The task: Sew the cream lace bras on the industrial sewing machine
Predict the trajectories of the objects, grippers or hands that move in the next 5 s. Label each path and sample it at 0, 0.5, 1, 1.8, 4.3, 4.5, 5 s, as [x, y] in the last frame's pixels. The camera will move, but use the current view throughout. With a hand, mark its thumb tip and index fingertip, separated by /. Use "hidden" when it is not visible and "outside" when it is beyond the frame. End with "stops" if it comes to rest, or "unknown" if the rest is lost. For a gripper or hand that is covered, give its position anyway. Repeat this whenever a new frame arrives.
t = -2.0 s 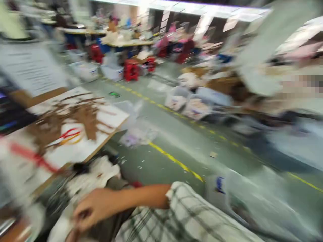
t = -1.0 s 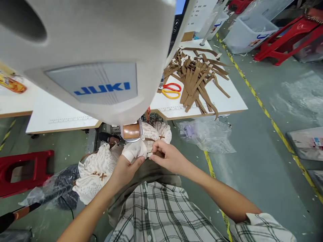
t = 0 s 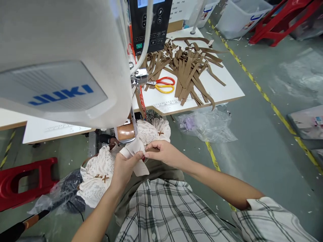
cream lace bra with brown straps: [141, 145] [135, 148] [117, 145] [121, 141] [135, 139] stops
left hand: [143, 152]/[142, 151] [111, 163]/[130, 147] [122, 170]/[109, 144] [124, 149]/[126, 133] [130, 146]/[124, 128] [129, 147]/[121, 129] [131, 148]/[113, 129]
right hand: [144, 154]/[146, 155] [143, 155]/[144, 156] [132, 138]/[137, 139] [130, 129]/[126, 130] [125, 110]/[121, 103] [126, 110]/[125, 100] [137, 118]/[138, 117]

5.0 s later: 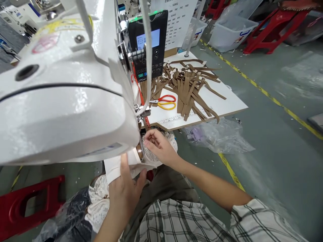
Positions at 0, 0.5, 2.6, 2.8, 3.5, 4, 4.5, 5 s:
cream lace bra with brown straps: [141, 161] [153, 168] [140, 170] [140, 172] [142, 173] [139, 171] [137, 173] [140, 175]
red and yellow handled scissors: [164, 102] [164, 102] [173, 129] [177, 179] [163, 184] [152, 187] [166, 176] hidden
left hand: [140, 169]/[122, 151] [172, 206]/[159, 179] [130, 171]/[134, 179] [132, 171]/[136, 179] [133, 175]/[135, 181] [133, 173]/[137, 181] [127, 173]/[132, 179] [135, 175]/[138, 187]
right hand: [144, 141]/[145, 139] [161, 162]/[157, 165] [175, 135]/[174, 130] [182, 176]/[175, 165] [168, 184]/[163, 176] [160, 188]/[153, 176] [169, 175]/[166, 167] [150, 172]/[144, 166]

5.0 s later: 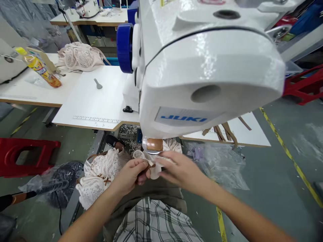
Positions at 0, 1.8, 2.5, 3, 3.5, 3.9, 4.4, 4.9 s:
cream lace bra with brown straps: [153, 163] [149, 152] [148, 153] [147, 152] [149, 152] [146, 150] [149, 151] [173, 162]
left hand: [152, 161]/[149, 173] [155, 161]/[151, 143] [152, 158]/[150, 141] [155, 159]/[152, 141] [155, 158]/[151, 141] [154, 157]/[144, 137] [159, 167]/[148, 143] [172, 187]/[175, 173]

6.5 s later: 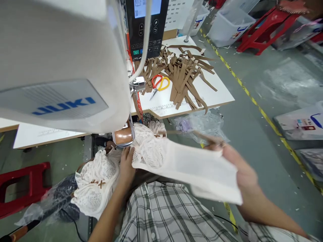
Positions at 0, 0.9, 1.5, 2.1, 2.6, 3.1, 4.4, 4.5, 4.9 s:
cream lace bra with brown straps: [169, 158] [150, 138] [147, 136] stops
cream lace bra with brown straps: [97, 184] [94, 187] [167, 222] [159, 173] [160, 161] [161, 149] hidden hidden hidden
left hand: [133, 155]/[132, 146] [87, 205]/[86, 221] [155, 178]/[163, 186] [160, 166]/[157, 172] unknown
right hand: [226, 136]/[212, 135] [131, 151]/[128, 145] [192, 219]/[176, 203] [164, 147]/[163, 148] [210, 114]/[213, 118] [182, 130]/[184, 130] unknown

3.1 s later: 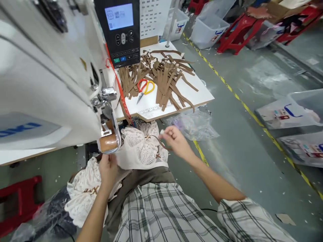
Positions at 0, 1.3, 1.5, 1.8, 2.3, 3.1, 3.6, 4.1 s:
cream lace bra with brown straps: [144, 153] hidden hidden hidden hidden [126, 174] [129, 172] [123, 173]

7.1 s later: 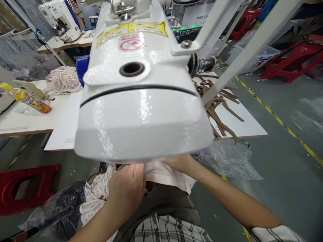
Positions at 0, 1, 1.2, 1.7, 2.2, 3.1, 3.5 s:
cream lace bra with brown straps: [164, 175] [130, 207] [132, 196] [150, 191] [159, 186] [161, 190] [157, 196]
red and yellow handled scissors: hidden hidden hidden hidden hidden [197, 135] [169, 202]
left hand: [139, 169]/[144, 159] [112, 189]/[111, 202] [116, 180]/[115, 181] [129, 178]/[131, 181] [138, 177]/[141, 183] [135, 180]/[138, 187] [138, 181]/[139, 189]
right hand: [153, 152]/[147, 142] [121, 175]/[120, 174] [131, 174]/[132, 173] [140, 190]/[139, 188] [141, 181]/[138, 181] [196, 142]/[198, 133] [171, 206]/[165, 191]

